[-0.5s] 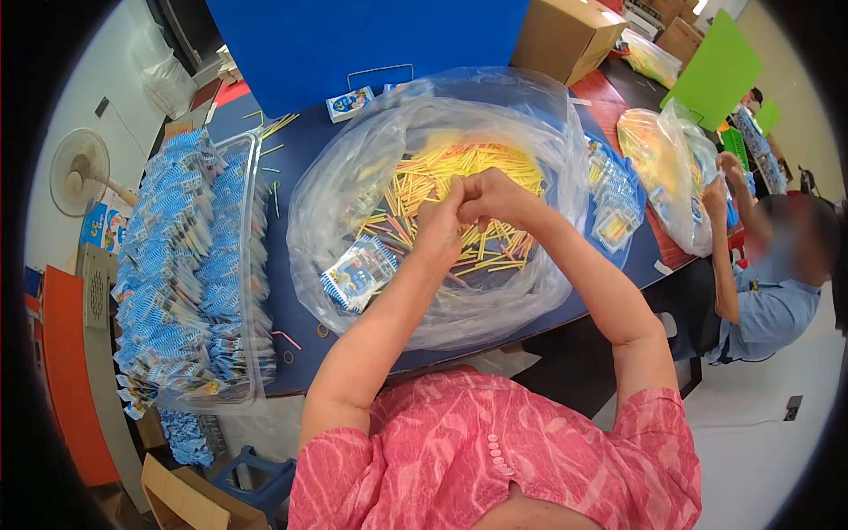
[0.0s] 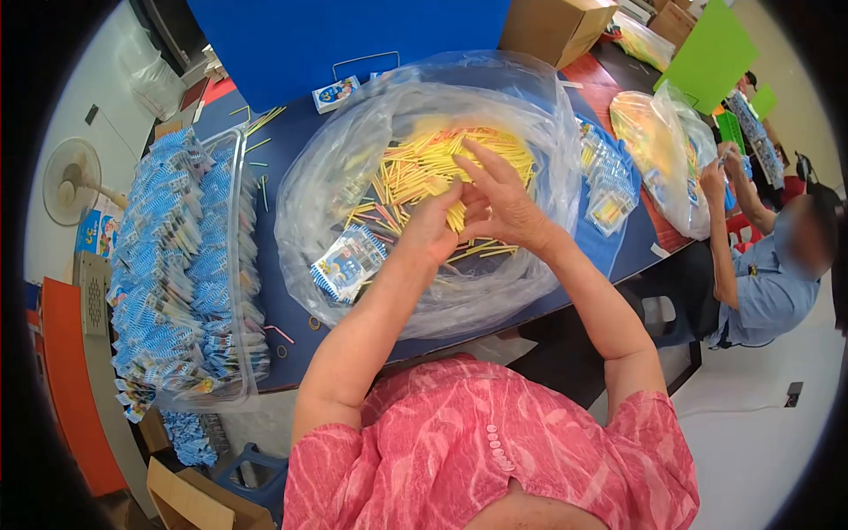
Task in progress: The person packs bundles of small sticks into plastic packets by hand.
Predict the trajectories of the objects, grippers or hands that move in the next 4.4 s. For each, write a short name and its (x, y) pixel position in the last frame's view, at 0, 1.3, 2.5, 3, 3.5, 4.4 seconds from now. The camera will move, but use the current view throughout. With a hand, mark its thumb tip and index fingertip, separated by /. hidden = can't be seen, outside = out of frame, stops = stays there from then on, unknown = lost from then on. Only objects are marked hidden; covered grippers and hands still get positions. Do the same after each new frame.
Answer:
bundle of yellow sticks: (456, 215) (465, 221) (469, 245) (493, 256) (492, 248) hidden
clear plastic packet with blue striped edges: (348, 262) (348, 262) (364, 260) (442, 234) (449, 222) (494, 244)
left hand: (455, 177)/(472, 180) (489, 229)/(488, 219) (341, 229)/(336, 227) (425, 218)/(430, 226) (432, 221)/(434, 217) (470, 237)/(474, 234)
right hand: (462, 218)/(461, 155) (459, 248)/(461, 207) (460, 221)/(473, 228) (468, 234)/(494, 237) (472, 225)/(496, 231) (498, 220)/(510, 205)

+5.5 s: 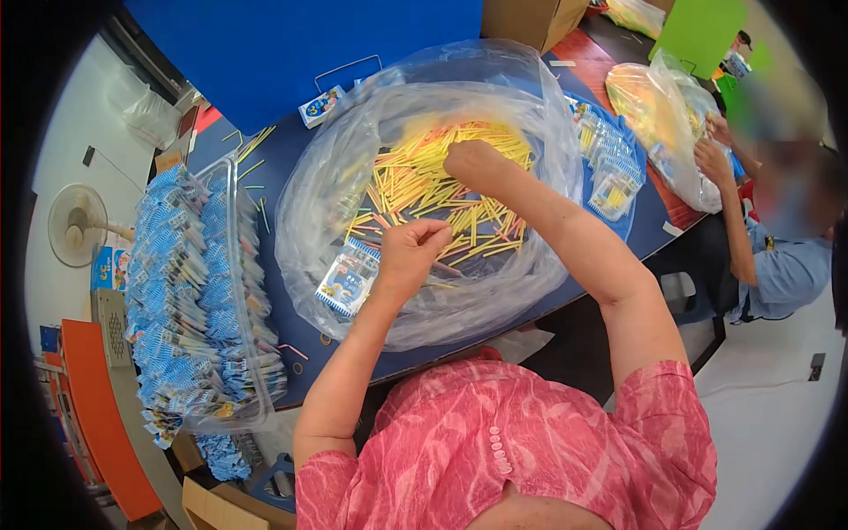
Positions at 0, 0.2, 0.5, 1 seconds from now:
bundle of yellow sticks: hidden hidden (460, 155) (469, 191)
left hand: (447, 233)/(448, 229) (448, 226)/(450, 224) (444, 191)/(441, 189) (462, 162)/(476, 167)
right hand: (460, 171)/(460, 169) (459, 170)/(458, 168) (476, 164)/(480, 159) (462, 193)/(461, 184)

